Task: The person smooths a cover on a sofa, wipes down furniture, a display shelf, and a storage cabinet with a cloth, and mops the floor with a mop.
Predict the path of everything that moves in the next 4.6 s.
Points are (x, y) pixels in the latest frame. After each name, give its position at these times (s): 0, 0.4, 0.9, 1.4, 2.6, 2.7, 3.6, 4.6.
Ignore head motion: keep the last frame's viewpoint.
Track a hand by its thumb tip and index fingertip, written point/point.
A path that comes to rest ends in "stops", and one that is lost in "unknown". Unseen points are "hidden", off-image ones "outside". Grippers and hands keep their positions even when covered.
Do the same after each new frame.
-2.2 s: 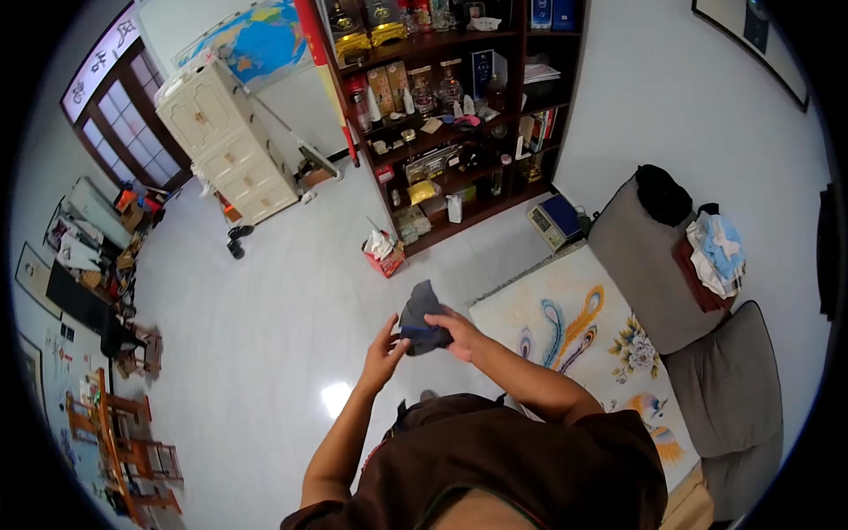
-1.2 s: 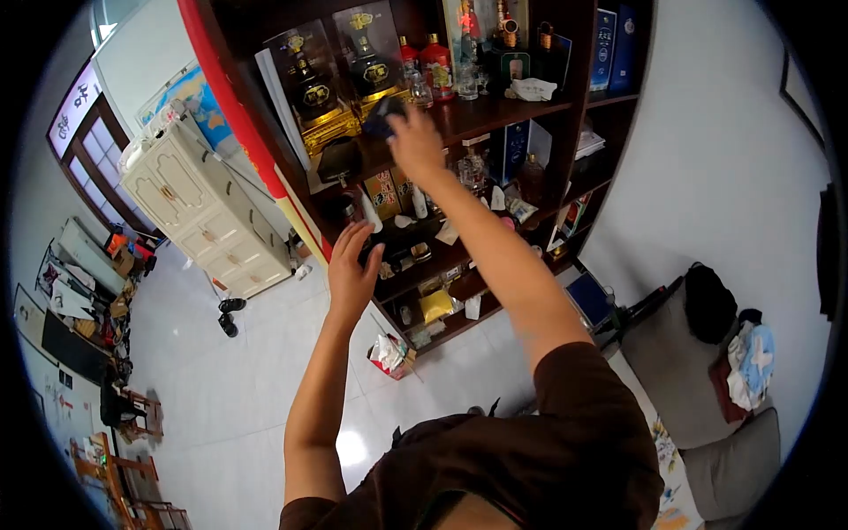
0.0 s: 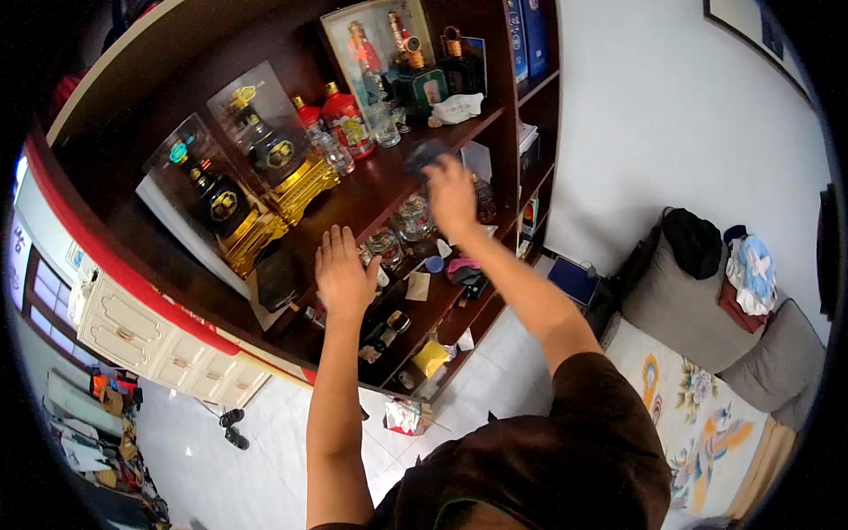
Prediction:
dark gray cloth with blue trim: (425, 159) (459, 156) (359, 247) (367, 299) (174, 289) (161, 277) (109, 274) (358, 241)
left hand: (375, 257)/(343, 227) (377, 259)/(346, 226) (333, 269)/(320, 242) (234, 345)/(188, 344) (277, 362)/(233, 332) (278, 363)/(235, 332) (273, 373)/(242, 337) (291, 353)/(247, 332)
right hand: (435, 181)/(430, 169) (460, 159)/(467, 138) (373, 267)/(360, 255) (384, 285)/(371, 270) (196, 326)/(194, 314) (182, 302)/(180, 291) (120, 280)/(120, 270) (373, 248)/(355, 235)

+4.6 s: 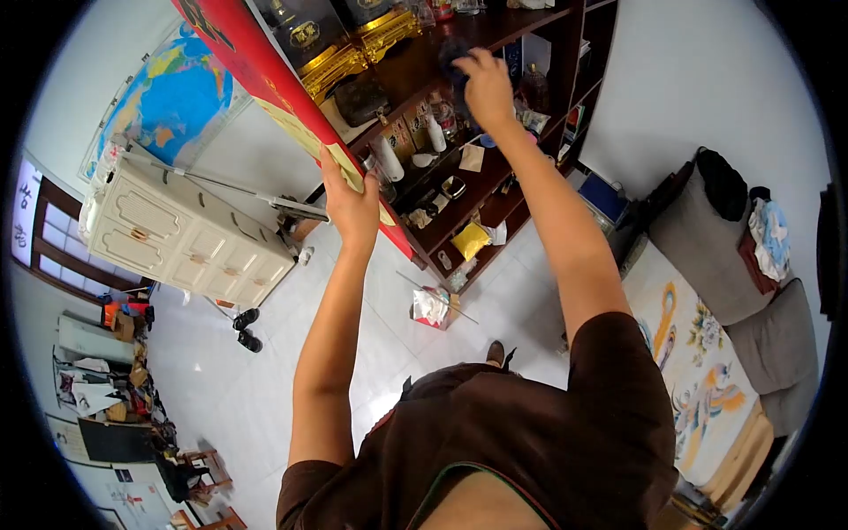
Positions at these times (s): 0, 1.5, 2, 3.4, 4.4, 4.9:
dark gray cloth with blue trim: (457, 69) (486, 204) (438, 260) (292, 318) (177, 337) (159, 320)
left hand: (370, 175)/(322, 148) (373, 176)/(352, 173) (375, 176)/(351, 165) (269, 313)/(282, 309) (178, 348)/(181, 339) (151, 327)/(155, 317)
right hand: (472, 77)/(456, 63) (489, 206)/(495, 194) (446, 261)/(445, 245) (305, 311)/(304, 293) (171, 330)/(173, 331) (158, 309)/(160, 315)

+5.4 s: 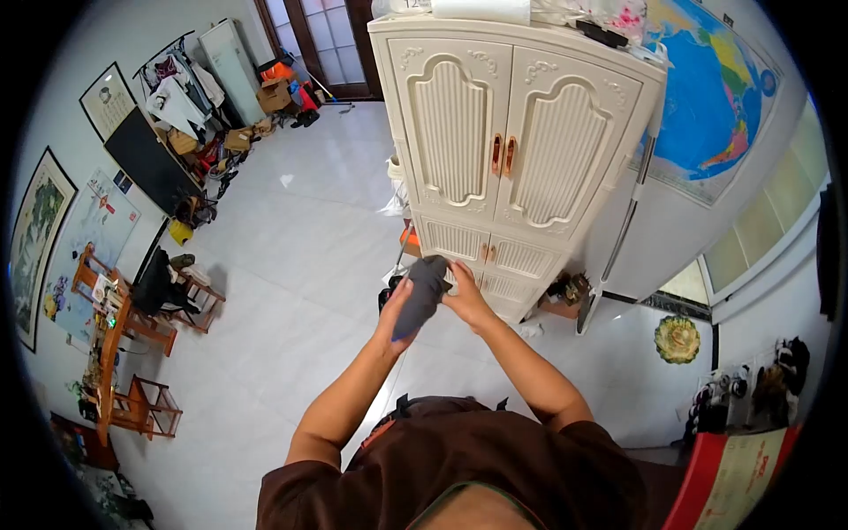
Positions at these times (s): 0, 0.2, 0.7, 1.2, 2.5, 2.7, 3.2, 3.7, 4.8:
dark gray cloth with blue trim: (421, 294) (374, 202) (390, 127) (370, 58) (427, 30) (502, 50) (513, 53) (614, 87) (534, 195)
left hand: (411, 282)/(423, 271) (359, 187)/(359, 181) (383, 121)/(380, 112) (375, 64)/(359, 48) (435, 48)/(430, 32) (504, 75)/(507, 55) (447, 31)/(463, 31) (425, 42)/(412, 14) (432, 49)/(417, 15)
right hand: (436, 291)/(449, 258) (472, 217)/(486, 189) (542, 59)/(556, 33) (538, 42)/(549, 24) (542, 52)/(550, 26) (544, 53)/(551, 27) (487, 82)/(486, 52) (605, 108)/(610, 82) (530, 213)/(526, 199)

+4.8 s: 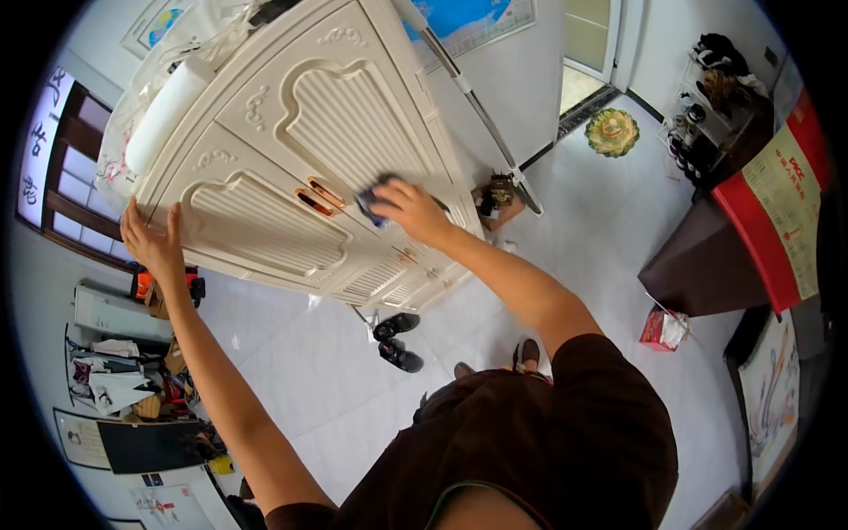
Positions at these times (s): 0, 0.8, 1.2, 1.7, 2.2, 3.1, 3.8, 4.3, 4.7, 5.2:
dark gray cloth with blue trim: (379, 197) (451, 167) (431, 144) (342, 122) (189, 61) hidden hidden hidden hidden hidden
flat mop with white and steel handle: (470, 99) (470, 99) (470, 99) (470, 99) (470, 99) (534, 99) (583, 310) (558, 389) (546, 465) (521, 497)
left hand: (172, 203)/(132, 197) (165, 209)/(132, 199) (170, 207)/(136, 200) (173, 206)/(130, 203) (172, 207)/(128, 206) (228, 245)/(190, 239) (560, 285)/(567, 299) (551, 350)/(550, 356) (547, 388)/(540, 392) (557, 396)/(553, 401)
right hand: (393, 214)/(376, 209) (456, 186)/(458, 157) (437, 164)/(430, 134) (374, 144)/(353, 97) (218, 38)/(204, 11) outside (614, 406)/(610, 383) (534, 524)/(544, 511) outside unknown

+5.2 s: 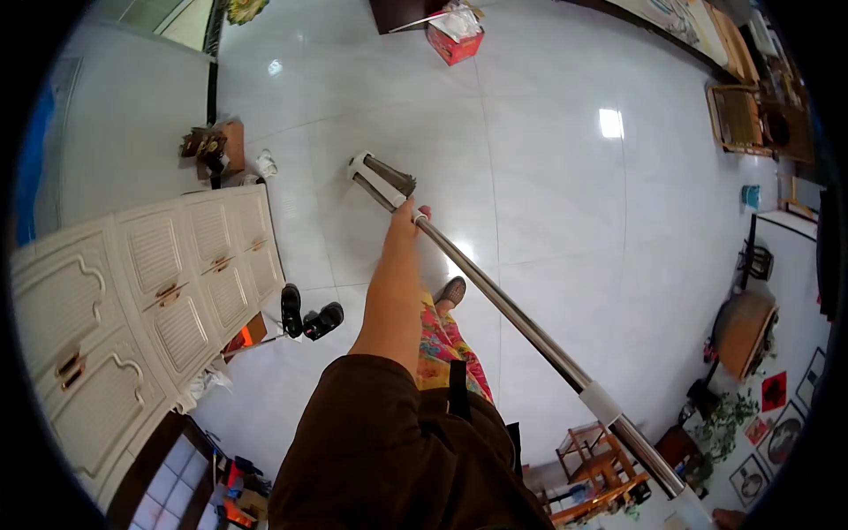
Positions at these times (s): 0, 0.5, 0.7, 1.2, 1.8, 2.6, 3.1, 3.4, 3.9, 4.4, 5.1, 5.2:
flat mop with white and steel handle: (510, 315) (465, 299) (449, 270) (439, 265) (498, 292) (326, 153) (359, 202) (333, 168) (249, 55) (267, 90) (339, 136) (323, 102)
left hand: (408, 195)/(414, 203) (402, 202)/(401, 208) (414, 210)/(411, 214) (434, 238)/(433, 244) (538, 348)/(544, 342) (334, 176)/(331, 144) (382, 247)/(379, 238) (338, 198)/(341, 196) (245, 61)/(249, 55) (264, 96)/(266, 92) (334, 157)/(344, 152) (317, 113)/(329, 102)

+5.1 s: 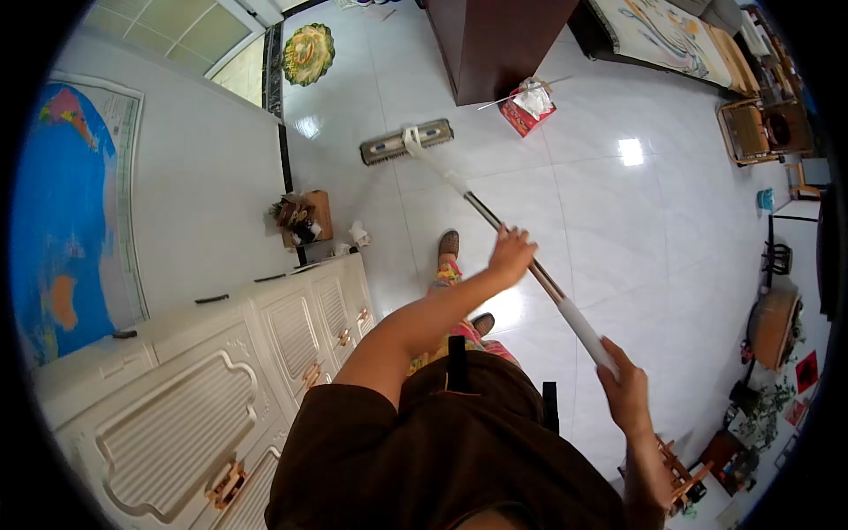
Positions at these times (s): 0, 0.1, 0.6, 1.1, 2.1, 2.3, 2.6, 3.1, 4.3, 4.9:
flat mop with white and steel handle: (501, 228) (479, 192) (407, 63) (403, 57) (443, 185) (385, 142) (376, 129) (500, 183) (425, 21) (540, 199)
left hand: (524, 253)/(529, 248) (498, 213)/(503, 203) (433, 167)/(424, 141) (436, 213)/(431, 193) (456, 203)/(461, 187) (402, 165)/(404, 147) (391, 160)/(393, 142) (521, 214)/(524, 215) (437, 63)/(441, 40) (562, 239)/(560, 234)
right hand: (602, 368)/(607, 340) (569, 322)/(575, 293) (449, 110)/(460, 112) (428, 101)/(433, 90) (554, 292)/(553, 259) (450, 212)/(451, 182) (436, 199)/(435, 167) (630, 304)/(631, 270) (475, 60)/(478, 44) (690, 349)/(686, 316)

